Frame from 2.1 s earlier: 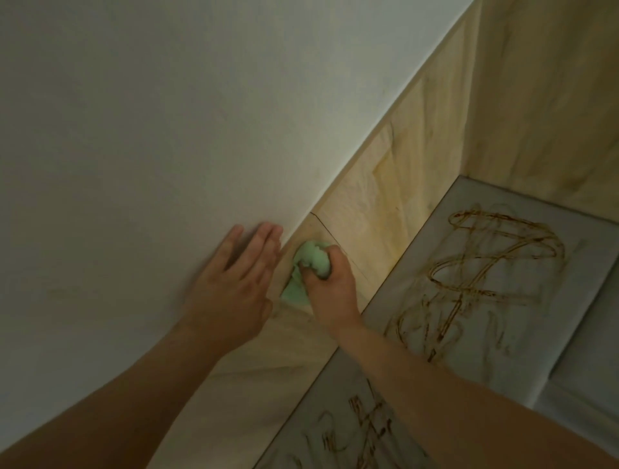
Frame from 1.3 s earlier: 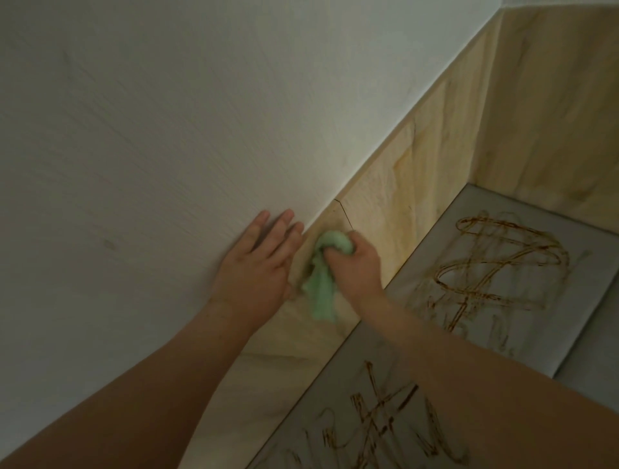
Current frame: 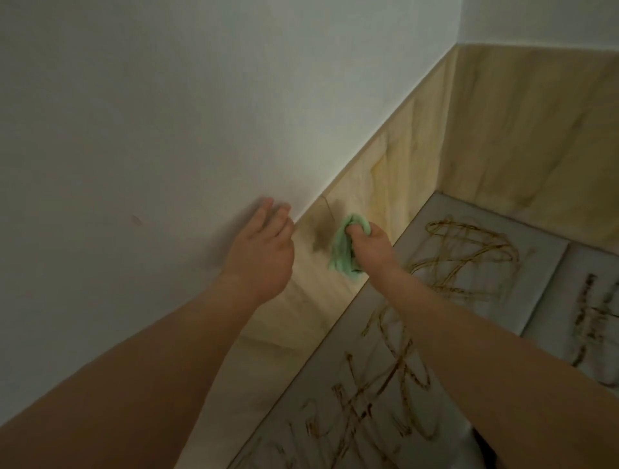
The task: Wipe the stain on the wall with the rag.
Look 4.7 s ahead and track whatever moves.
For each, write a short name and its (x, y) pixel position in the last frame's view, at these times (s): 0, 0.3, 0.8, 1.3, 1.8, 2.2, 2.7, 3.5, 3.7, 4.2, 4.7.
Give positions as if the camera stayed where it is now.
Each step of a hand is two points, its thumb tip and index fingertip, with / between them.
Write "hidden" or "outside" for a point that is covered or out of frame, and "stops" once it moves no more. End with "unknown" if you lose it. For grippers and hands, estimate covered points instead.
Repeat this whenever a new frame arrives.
light green rag: (346, 244) (386, 262) (380, 177) (375, 178) (385, 183) (395, 146) (394, 155) (381, 221) (377, 237) (374, 250) (376, 268)
left hand: (287, 256)/(285, 233) (339, 240)/(335, 224) (382, 154)/(384, 114) (377, 159)/(385, 121) (373, 157)/(378, 118) (389, 148)/(398, 102) (406, 137)/(414, 91) (396, 152)/(411, 117) stops
right hand: (352, 227)/(347, 239) (394, 237)/(383, 243) (385, 178)/(385, 166) (376, 178)/(380, 166) (376, 186)/(383, 169) (388, 152)/(392, 137) (390, 145)/(396, 135) (386, 214)/(389, 214) (387, 227)/(390, 229) (382, 241)/(382, 244) (385, 255)/(384, 264)

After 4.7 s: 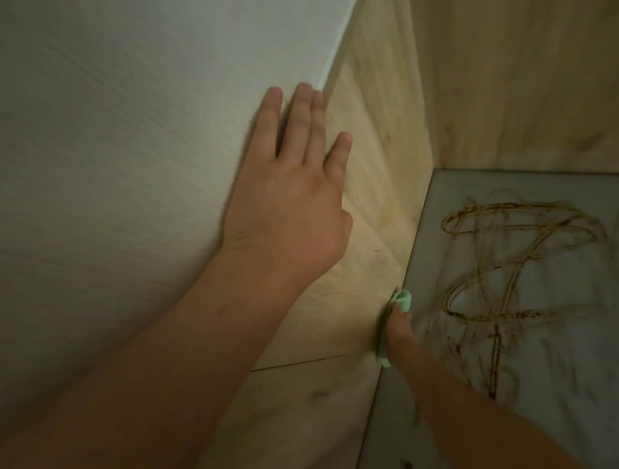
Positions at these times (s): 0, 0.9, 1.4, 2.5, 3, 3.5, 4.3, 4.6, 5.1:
light green rag: (394, 319) (396, 259) (401, 236) (562, 172) (617, 141) (596, 167) (563, 189) outside outside
left hand: (356, 192)/(356, 110) (353, 193)/(353, 111) (358, 184)/(361, 102) (483, 186)/(499, 192) (494, 166)/(468, 164) (496, 155)/(536, 153) (434, 218)/(474, 196) (533, 294)/(457, 210) outside
right hand: (400, 300)/(402, 306) (407, 242)/(391, 254) (415, 210)/(411, 221) (611, 78)/(549, 149) outside/(589, 99) outside/(617, 111) outside/(609, 116) outside outside/(598, 179)

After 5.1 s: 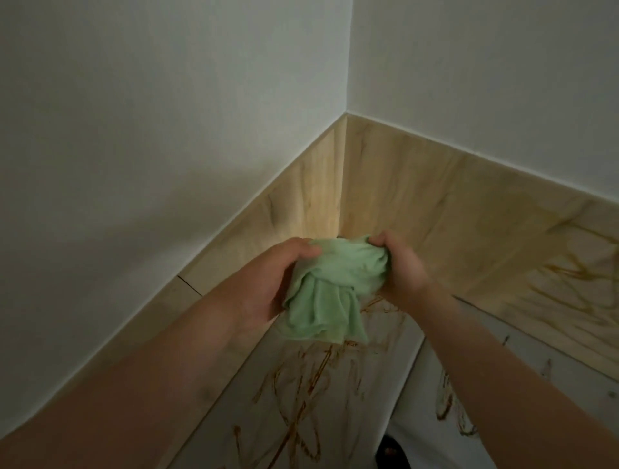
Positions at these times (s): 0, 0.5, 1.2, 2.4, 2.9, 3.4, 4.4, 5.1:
light green rag: (334, 284) (313, 295) (385, 232) (325, 192) (298, 227) (322, 196) (308, 220) (287, 279)
left hand: (315, 252)/(339, 256) (289, 281)/(295, 278) (376, 213)/(380, 222) (277, 173)/(283, 164) (304, 173)/(309, 133) (312, 169)/(312, 135) (305, 169)/(310, 131) (317, 183)/(326, 164)
right hand: (366, 237)/(345, 250) (336, 275)/(322, 280) (395, 191)/(377, 206) (324, 181)/(315, 179) (304, 223)/(317, 222) (330, 186)/(332, 190) (307, 214)/(314, 210) (291, 273)/(295, 275)

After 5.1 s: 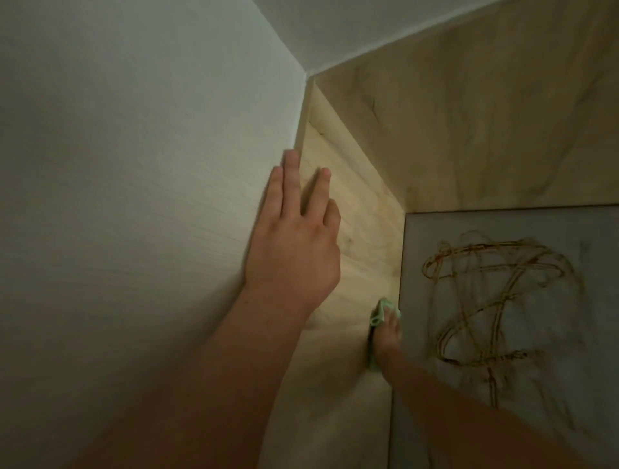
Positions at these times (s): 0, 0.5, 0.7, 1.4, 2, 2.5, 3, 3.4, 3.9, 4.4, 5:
light green rag: (381, 324) (391, 302) (394, 315) (400, 223) (371, 192) (371, 233) (380, 206) (328, 136) (353, 180) (359, 215) (381, 274)
left hand: (338, 238)/(332, 193) (339, 235)/(334, 192) (337, 231)/(333, 190) (335, 223)/(328, 187) (336, 232)/(335, 192) (329, 230)/(320, 217) (331, 225)/(326, 217) (331, 226)/(330, 189) (328, 208)/(315, 160) (324, 205)/(309, 159) (322, 213)/(309, 178)
right hand: (382, 317)/(387, 309) (389, 287)/(395, 293) (392, 287)/(388, 302) (398, 201)/(391, 217) (360, 194)/(368, 173) (369, 219)/(374, 206) (378, 203)/(387, 198) (319, 167)/(318, 115) (342, 195)/(347, 165) (355, 205)/(367, 190) (388, 245)/(369, 259)

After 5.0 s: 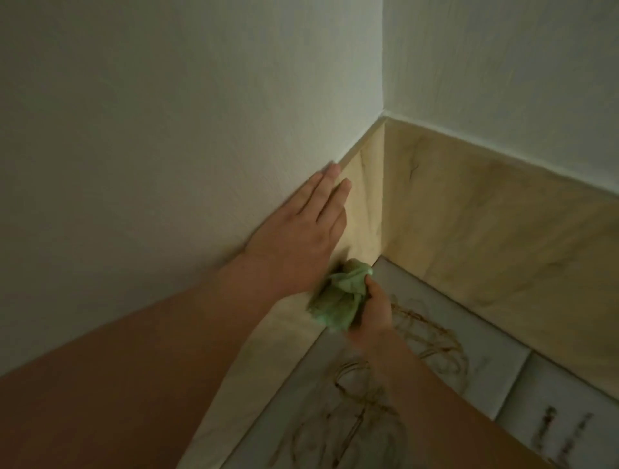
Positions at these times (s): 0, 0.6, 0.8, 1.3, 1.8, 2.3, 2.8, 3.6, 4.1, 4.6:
light green rag: (341, 294) (421, 321) (391, 322) (398, 312) (459, 320) (474, 318) (425, 273) (432, 175) (398, 218) (390, 262)
left hand: (331, 231)/(337, 193) (431, 347)/(409, 298) (384, 309)/(383, 319) (364, 296)/(396, 287) (433, 300)/(437, 282) (408, 290)/(463, 292) (404, 258)/(402, 242) (458, 187)/(473, 178) (418, 212)/(419, 208) (392, 253)/(405, 254)
right hand: (361, 275)/(339, 277) (439, 284)/(407, 277) (395, 309)/(377, 300) (455, 284)/(458, 265) (470, 291)/(467, 275) (493, 275)/(482, 262) (500, 137)/(476, 126) (492, 115)/(458, 98) (460, 184)/(443, 127) (457, 182)/(432, 139)

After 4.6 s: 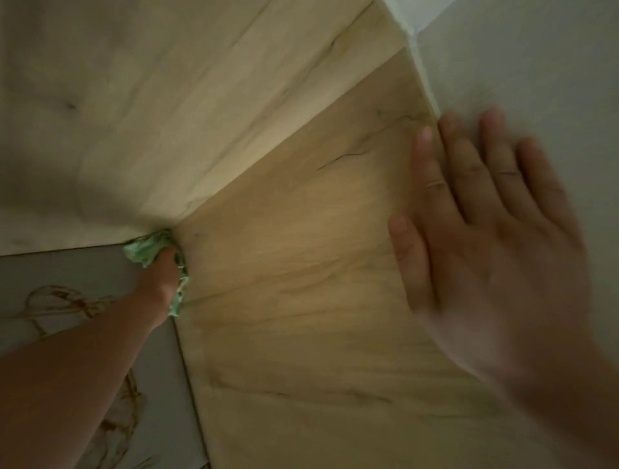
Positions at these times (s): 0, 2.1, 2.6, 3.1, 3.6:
light green rag: (160, 258) (345, 268) (355, 293) (186, 317) (252, 347)
left hand: (174, 249)/(186, 265) (363, 314)/(353, 281) (376, 341)/(378, 321) (197, 299)/(212, 322) (273, 363)/(276, 362)
right hand: (410, 210)/(441, 129) (549, 344)/(537, 269) (530, 222)/(535, 162) (468, 231)/(489, 160) (494, 233)/(504, 160)

